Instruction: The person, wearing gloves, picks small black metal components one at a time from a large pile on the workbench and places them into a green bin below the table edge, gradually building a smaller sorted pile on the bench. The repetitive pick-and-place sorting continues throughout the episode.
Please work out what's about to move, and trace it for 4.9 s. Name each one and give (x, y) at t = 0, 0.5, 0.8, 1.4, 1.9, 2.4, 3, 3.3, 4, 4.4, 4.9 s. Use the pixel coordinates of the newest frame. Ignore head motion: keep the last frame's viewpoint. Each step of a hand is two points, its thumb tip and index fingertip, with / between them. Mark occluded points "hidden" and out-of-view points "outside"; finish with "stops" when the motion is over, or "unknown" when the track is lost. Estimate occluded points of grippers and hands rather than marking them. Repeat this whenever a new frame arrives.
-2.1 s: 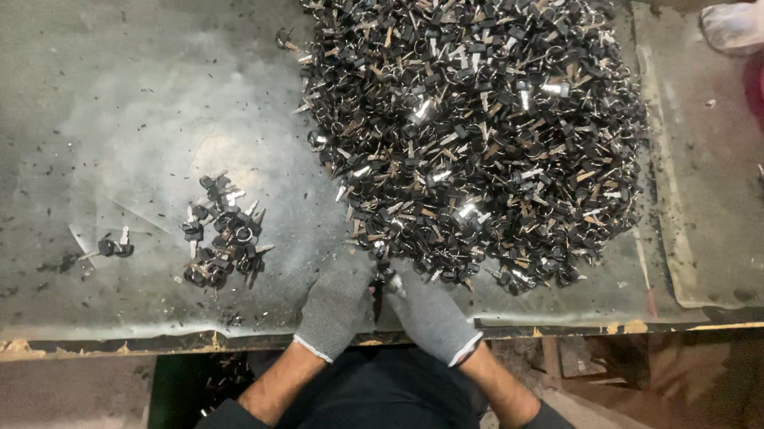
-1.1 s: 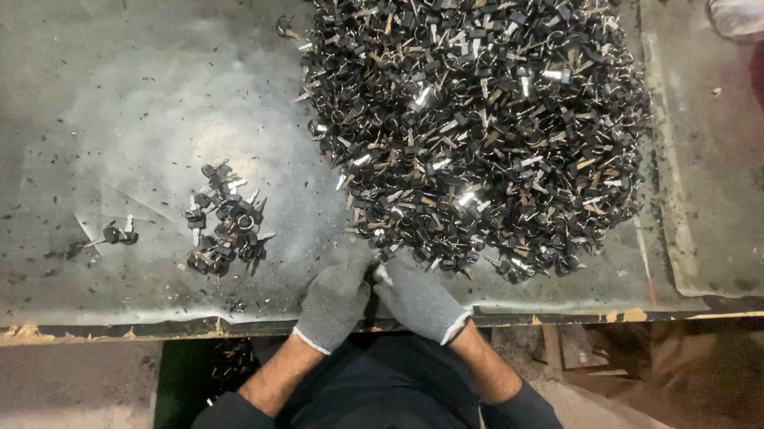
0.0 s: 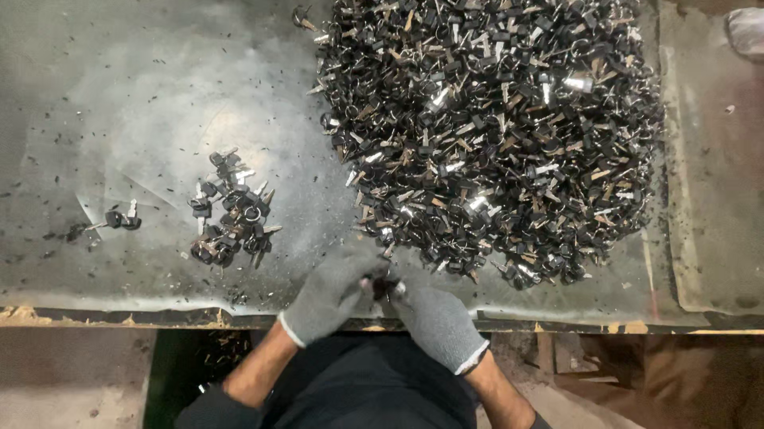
small metal trimming knife: (399, 290) (399, 289) (395, 290) (395, 289) (389, 279) (384, 274) (388, 270) (375, 277) (383, 284) (384, 277) (382, 275)
black-headed keys on a ring: (381, 284) (383, 266) (387, 267) (387, 273) (383, 263) (387, 258) (380, 256) (376, 262) (381, 269) (380, 272) (262, 243)
left hand: (373, 278)/(380, 269) (374, 280)/(379, 264) (373, 279)/(381, 255) (377, 276)/(378, 263) (368, 279)/(372, 261) (367, 277)/(373, 256) (368, 274)/(371, 266) (364, 274)/(367, 245) (367, 284)/(359, 278) (369, 286)/(360, 285) (379, 253)/(385, 227)
right hand: (398, 302)/(408, 290) (399, 304)/(411, 295) (393, 302)/(402, 286) (393, 303)/(404, 289) (382, 294)/(390, 281) (399, 281)/(403, 278) (390, 283)/(392, 251) (391, 286)/(394, 275) (394, 296)/(401, 273) (397, 291)/(398, 278) (381, 289)/(393, 268)

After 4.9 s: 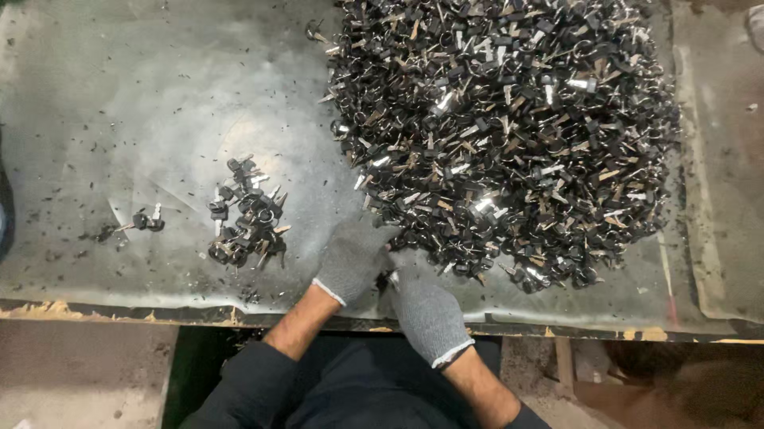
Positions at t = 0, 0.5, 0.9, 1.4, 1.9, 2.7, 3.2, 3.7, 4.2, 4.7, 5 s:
small metal trimming knife: (393, 279) (399, 294) (395, 308) (401, 277) (392, 267) (404, 267) (397, 273) (386, 278) (405, 286) (400, 282) (396, 280)
black-headed keys on a ring: hidden (392, 281) (401, 278) (385, 262) (384, 253) (390, 254) (393, 257) (386, 264) (397, 274) (395, 268) (393, 274)
left hand: (389, 256)/(395, 230) (380, 266)/(388, 253) (399, 288)/(403, 270) (378, 278)/(382, 262) (378, 274)/(386, 250) (378, 271)/(385, 248) (379, 276)/(389, 248) (373, 275)/(388, 259) (380, 285)/(386, 260) (374, 287)/(390, 268) (380, 288)/(382, 271)
right hand: (392, 293)/(404, 272) (395, 310)/(413, 288) (398, 326)/(407, 313) (396, 290)/(403, 264) (405, 283)/(405, 260) (401, 277)/(407, 262) (404, 282)/(412, 263) (397, 296)/(395, 285) (404, 296)/(408, 282) (394, 296)/(402, 281) (403, 285)/(408, 277)

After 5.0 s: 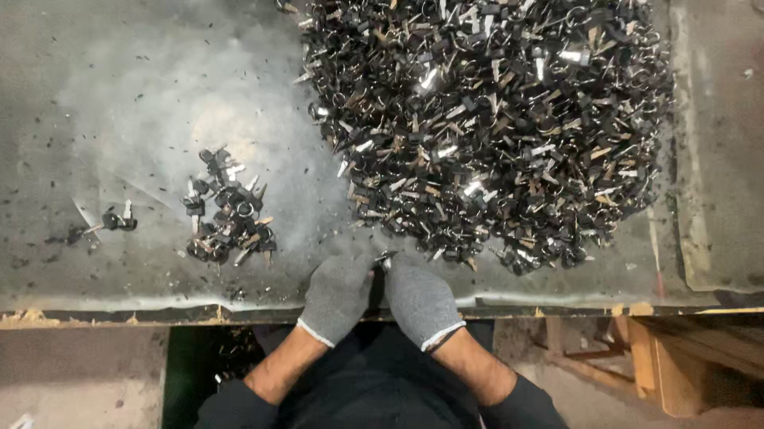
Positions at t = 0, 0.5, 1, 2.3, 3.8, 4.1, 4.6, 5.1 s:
small metal trimming knife: (386, 265) (362, 297) (394, 257) (385, 262) (386, 270) (384, 272) (395, 265) (392, 266)
black-headed keys on a ring: (382, 259) (372, 256) (384, 249) (387, 247) (381, 261) (261, 257) stops
left hand: (370, 273)/(370, 257) (369, 262)/(374, 236) (371, 265)/(379, 249) (367, 270)/(373, 250) (367, 280)/(359, 274) (357, 237)/(341, 215) (377, 268)/(380, 254) (368, 265)/(373, 250)
right hand: (393, 269)/(398, 261) (363, 311)/(372, 290) (401, 276)/(410, 269) (389, 276)/(401, 265) (400, 283)/(401, 274) (386, 280)/(394, 261) (395, 280)/(405, 271) (398, 278)/(403, 264)

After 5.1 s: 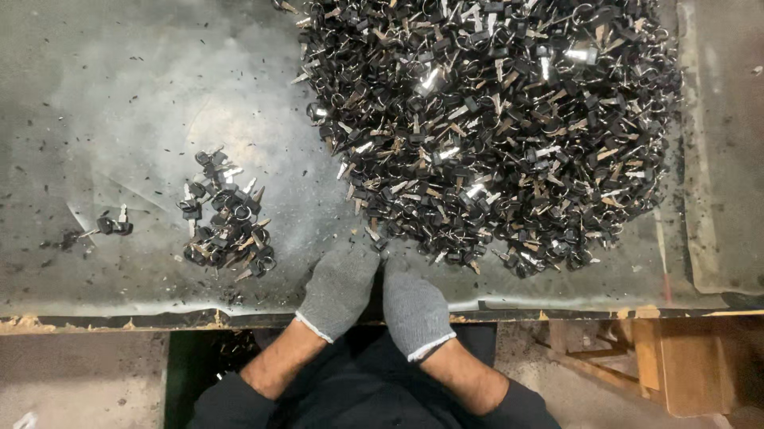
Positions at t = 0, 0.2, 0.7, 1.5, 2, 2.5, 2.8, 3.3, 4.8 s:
small metal trimming knife: (393, 267) (391, 268) (386, 268) (384, 272) (375, 287) (387, 264) (388, 264) hidden (391, 260)
left hand: (369, 267)/(374, 252) (367, 271)/(371, 257) (365, 267)/(375, 243) (368, 275)/(367, 273) (381, 255)/(382, 238) (367, 267)/(373, 250) (368, 269)/(374, 254) (370, 265)/(373, 247) (363, 266)/(369, 241)
right hand: (399, 280)/(404, 265) (391, 282)/(397, 252) (399, 280)/(400, 262) (396, 282)/(401, 270) (375, 303)/(386, 284) (384, 279)/(393, 271) (386, 277)/(399, 271) (407, 273)/(405, 265) (394, 273)/(403, 260)

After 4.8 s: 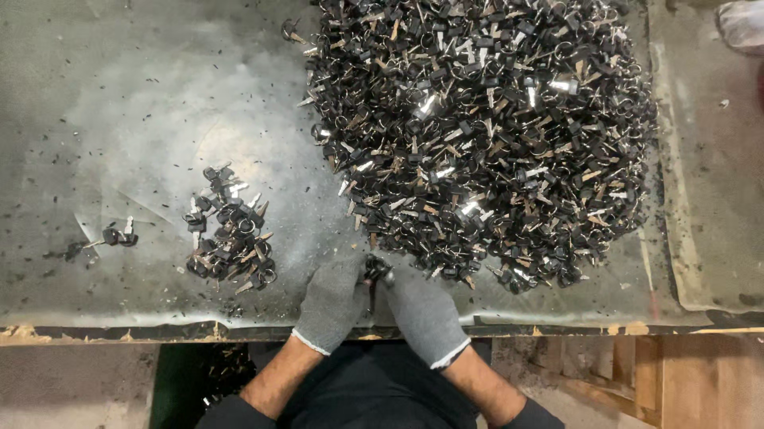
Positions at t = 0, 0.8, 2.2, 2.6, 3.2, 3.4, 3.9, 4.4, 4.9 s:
small metal trimming knife: (388, 278) (379, 287) (456, 337) (455, 321) (452, 298) (455, 294) (454, 294) (454, 294) (449, 303)
left hand: (360, 283)/(367, 258) (365, 294)/(364, 287) (282, 298)/(279, 264) (285, 294)/(285, 259) (297, 281)/(292, 246) (297, 280)/(289, 247) (295, 278)/(291, 243) (364, 282)/(358, 269) (361, 237)/(355, 214)
right hand: (391, 291)/(399, 278) (395, 298)/(395, 285) (468, 320)/(463, 308) (466, 301)/(460, 287) (465, 293)/(467, 282) (465, 293)/(467, 283) (465, 296)/(467, 282) (453, 292)/(464, 286) (447, 302)/(456, 290)

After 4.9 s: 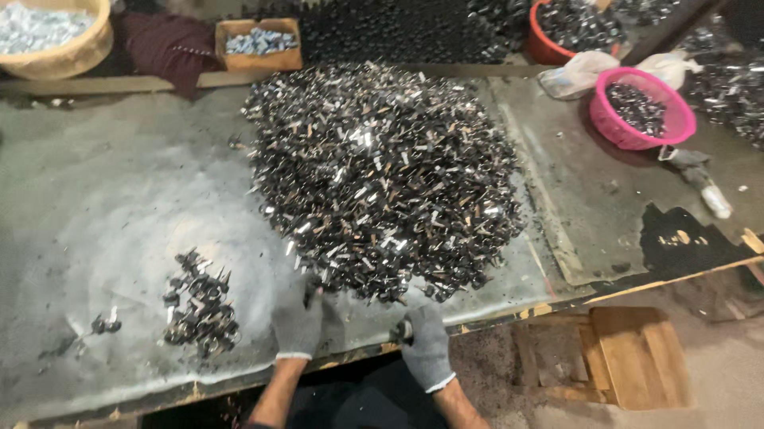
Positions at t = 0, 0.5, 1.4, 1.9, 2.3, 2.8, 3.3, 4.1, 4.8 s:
small metal trimming knife: (403, 332) (364, 330) (358, 315) (353, 313) (354, 314) (352, 306) (355, 333) (353, 329) hidden
black-headed keys on a ring: hidden (330, 309) (348, 317) (347, 312) (347, 312) (346, 304) (351, 320) (350, 320) (347, 311)
left hand: (317, 292)/(309, 274) (335, 317)/(330, 301) (336, 336)/(343, 323) (333, 334)/(340, 311) (331, 337)/(337, 315) (331, 331)/(338, 318) (339, 330)/(329, 311) (336, 332)/(339, 322) (331, 332)/(338, 319)
right hand: (403, 332)/(407, 319) (353, 335)/(353, 307) (358, 329)/(357, 303) (357, 325)/(356, 306) (351, 326)/(353, 309) (359, 319)/(363, 305) (352, 344)/(365, 333) (362, 338)/(368, 331) (358, 337)/(358, 326)

